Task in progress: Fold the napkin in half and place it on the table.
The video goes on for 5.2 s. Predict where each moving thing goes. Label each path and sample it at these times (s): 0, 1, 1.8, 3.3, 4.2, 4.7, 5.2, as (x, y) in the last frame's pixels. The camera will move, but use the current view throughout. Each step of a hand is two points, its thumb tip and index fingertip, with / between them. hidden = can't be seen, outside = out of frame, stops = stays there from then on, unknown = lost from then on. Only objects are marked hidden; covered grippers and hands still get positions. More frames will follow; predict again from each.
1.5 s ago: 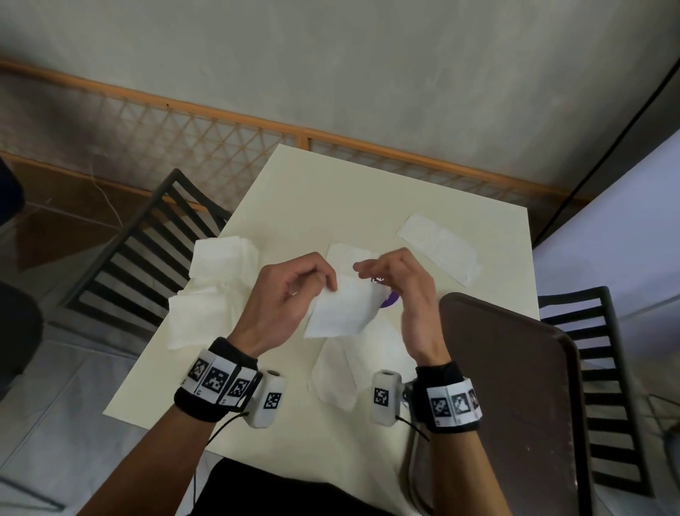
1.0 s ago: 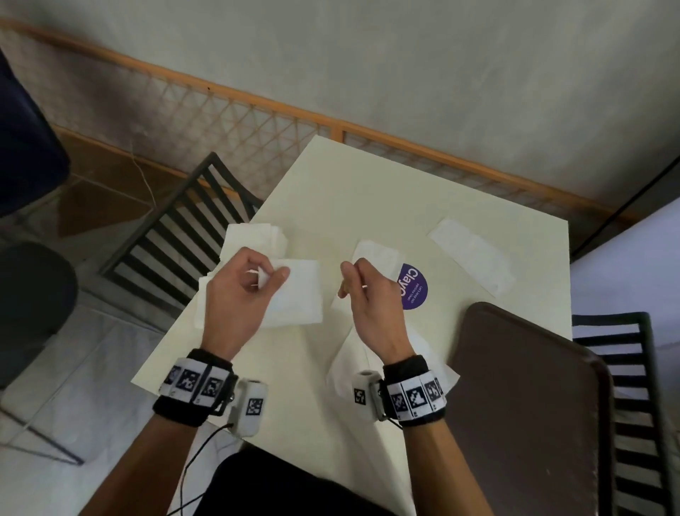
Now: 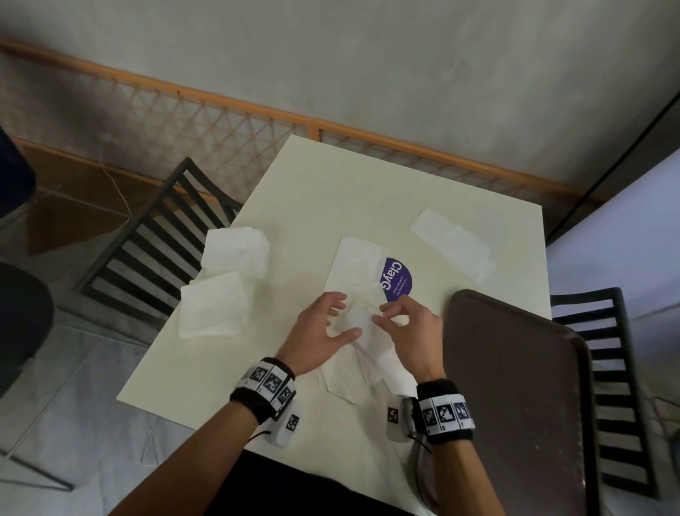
white paper napkin: (374, 340) (337, 304) (318, 304) (203, 305) stops
white paper napkin: hidden hidden hidden (362, 319) (334, 315) (328, 306) (314, 318)
left hand: (359, 332)/(346, 301) (321, 282)/(319, 281) (288, 275)/(298, 281) (317, 332)/(317, 322) (331, 286)/(331, 288) (289, 276)/(307, 285) (294, 285)/(299, 301)
right hand: (377, 318)/(385, 320) (350, 286)/(343, 278) (358, 272)/(355, 275) (377, 332)/(383, 322) (356, 292)/(344, 289) (360, 296)/(349, 292) (351, 274)/(343, 280)

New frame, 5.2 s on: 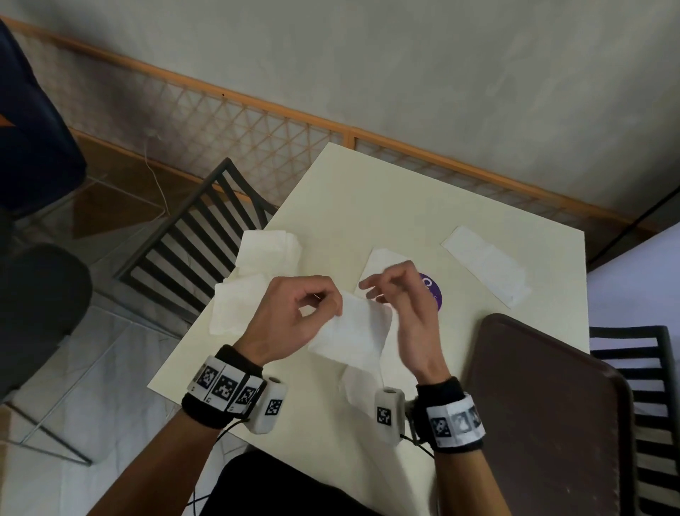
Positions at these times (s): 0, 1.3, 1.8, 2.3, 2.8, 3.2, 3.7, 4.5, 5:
white paper napkin: (352, 332) (271, 247) (271, 250) (271, 250) (271, 250) (271, 250) (271, 250) hidden hidden
white paper napkin: hidden hidden (394, 328) (392, 332) (399, 310) (400, 308) (340, 300) (270, 242) (269, 245)
left hand: (333, 296)/(336, 313) (289, 263)/(286, 252) (362, 318)/(360, 318) (374, 319)/(366, 323) (386, 299)/(381, 297) (353, 274)/(372, 279) (334, 263)/(340, 277) (263, 248)/(260, 237) (356, 335)/(342, 316)
right hand: (389, 290)/(380, 295) (350, 276)/(359, 268) (402, 327)/(419, 334) (397, 326)/(410, 334) (408, 309)/(403, 301) (409, 301)/(404, 293) (350, 257)/(363, 282) (286, 250)/(298, 235) (373, 333)/(401, 332)

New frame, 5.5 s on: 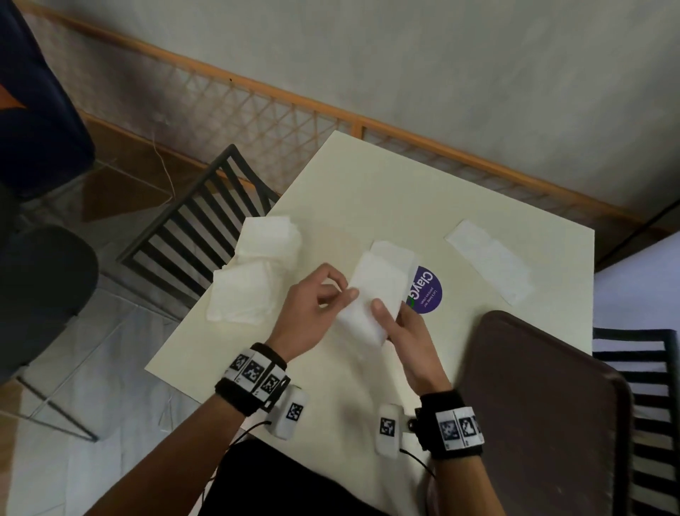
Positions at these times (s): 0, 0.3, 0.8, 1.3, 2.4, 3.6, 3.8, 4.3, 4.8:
white paper napkin: (372, 298) (353, 276) (354, 294) (315, 298) (264, 236) stops
white paper napkin: (490, 262) (490, 262) (490, 262) (490, 262) (498, 262) (355, 327) (343, 323) (334, 320) (334, 266)
left hand: (355, 293)/(343, 296) (339, 271)/(335, 270) (310, 263)/(326, 268) (308, 251)/(306, 273) (332, 251)/(338, 240) (336, 307)/(336, 301) (328, 313)/(325, 308) (311, 311)/(311, 320) (328, 274)/(326, 262)
right hand: (373, 300)/(369, 305) (365, 274)/(369, 285) (372, 280)/(366, 274) (323, 248)/(339, 274) (433, 248)/(444, 235) (364, 296)/(381, 279) (352, 300)/(361, 292) (359, 305)/(363, 309) (372, 244)/(374, 250)

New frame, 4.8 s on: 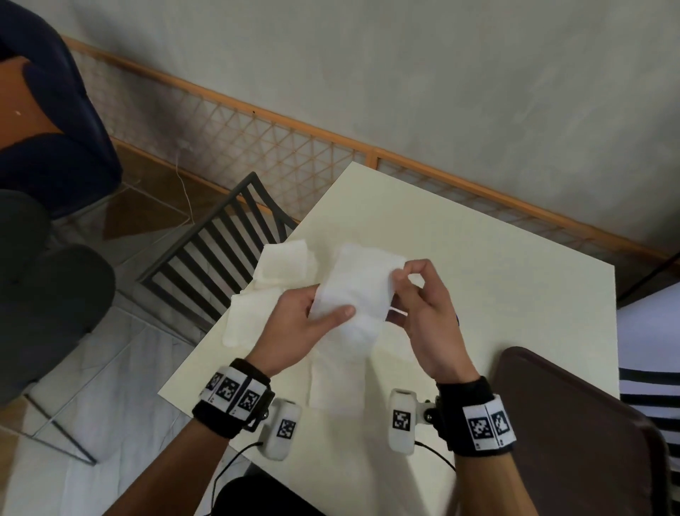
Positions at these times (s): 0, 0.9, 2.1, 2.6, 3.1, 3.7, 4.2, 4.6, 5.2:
white paper napkin: (356, 298) (336, 289) (289, 259) (281, 262) stops
white paper napkin: (337, 384) (337, 384) (337, 384) (346, 351) (337, 353) (344, 363) (335, 302) (324, 298) (266, 349)
left hand: (350, 306)/(348, 294) (289, 252)/(316, 267) (287, 270)/(279, 250) (342, 369)/(328, 332) (332, 313)/(330, 309) (334, 347)/(327, 318) (328, 302)/(324, 290) (299, 283)/(310, 281) (273, 309)/(291, 325)
right hand: (394, 277)/(396, 283) (383, 272)/(373, 278) (326, 269)/(331, 263) (352, 328)/(359, 321) (359, 319)/(364, 310) (351, 338)/(354, 338) (355, 304)/(360, 300) (357, 295)/(350, 287) (298, 299)/(318, 325)

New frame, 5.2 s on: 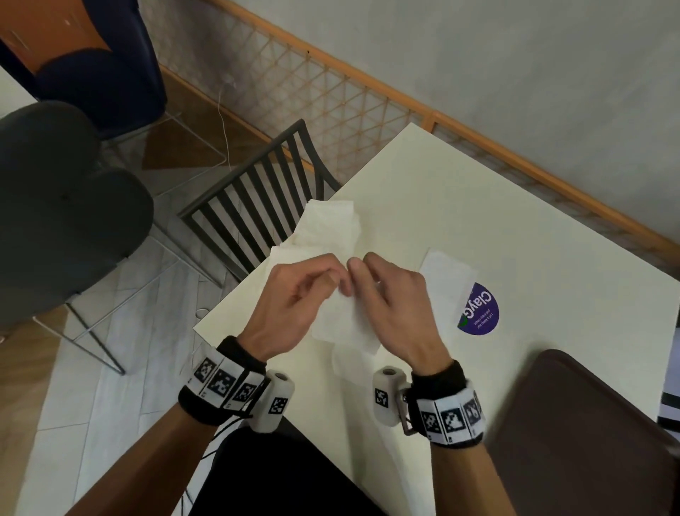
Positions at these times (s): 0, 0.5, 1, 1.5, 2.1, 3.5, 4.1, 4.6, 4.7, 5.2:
white paper napkin: (342, 317) (300, 269) (292, 273) (292, 273) (292, 273) hidden hidden hidden hidden hidden
white paper napkin: (353, 365) (353, 365) (353, 365) (384, 286) (390, 294) (311, 271) stops
white paper napkin: (447, 287) (447, 287) (447, 287) (447, 287) (447, 287) (434, 290) (461, 284) (460, 289) (472, 300) (452, 313)
left hand: (329, 270)/(344, 290) (298, 275)/(288, 260) (342, 314)/(339, 293) (368, 276)/(363, 272) (340, 259)/(362, 269) (365, 297)/(365, 275) (434, 285)/(412, 252) (423, 269)/(444, 258) (423, 265)/(440, 260) (394, 263)/(415, 275)
right hand: (356, 264)/(372, 294) (326, 268)/(332, 263) (374, 307)/(386, 294) (383, 285)/(388, 274) (413, 283)/(398, 276) (449, 285)/(476, 289) (464, 280)/(467, 273) (467, 285)/(463, 271) (467, 286)/(467, 273) (463, 291)/(448, 285)

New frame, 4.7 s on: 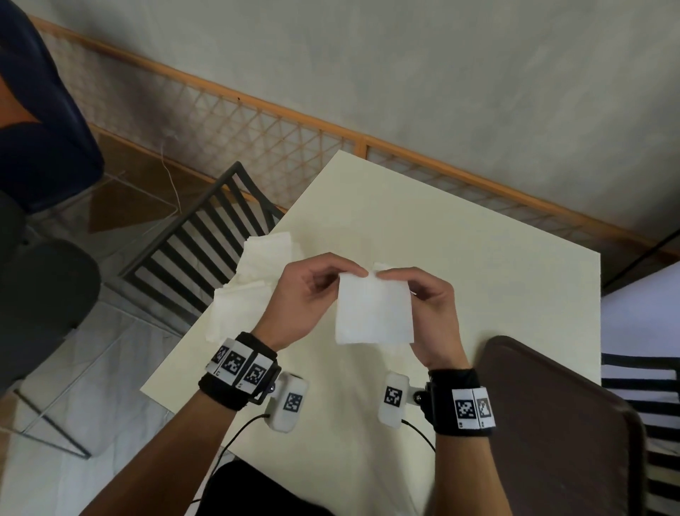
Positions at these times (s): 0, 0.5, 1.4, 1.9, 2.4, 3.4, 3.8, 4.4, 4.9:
white paper napkin: (374, 309) (354, 326) (244, 308) (247, 307) (230, 309) (230, 309) (230, 309) (230, 309) hidden
white paper napkin: hidden (363, 298) (363, 298) (363, 298) (377, 295) (350, 287) (293, 355) hidden (143, 306)
left hand: (344, 283)/(357, 275) (317, 287)/(336, 294) (246, 297)/(235, 286) (259, 309)/(249, 284) (359, 349)/(370, 324) (351, 278)/(354, 267) (325, 276)/(336, 279) (295, 280)/(298, 298) (229, 295)/(223, 283)
right hand: (390, 294)/(382, 283) (387, 300)/(369, 297) (279, 295)/(285, 288) (334, 292)/(338, 291) (398, 290)/(415, 281) (387, 279)/(378, 272) (394, 300)/(380, 297) (315, 272)/(327, 299) (259, 283)/(264, 277)

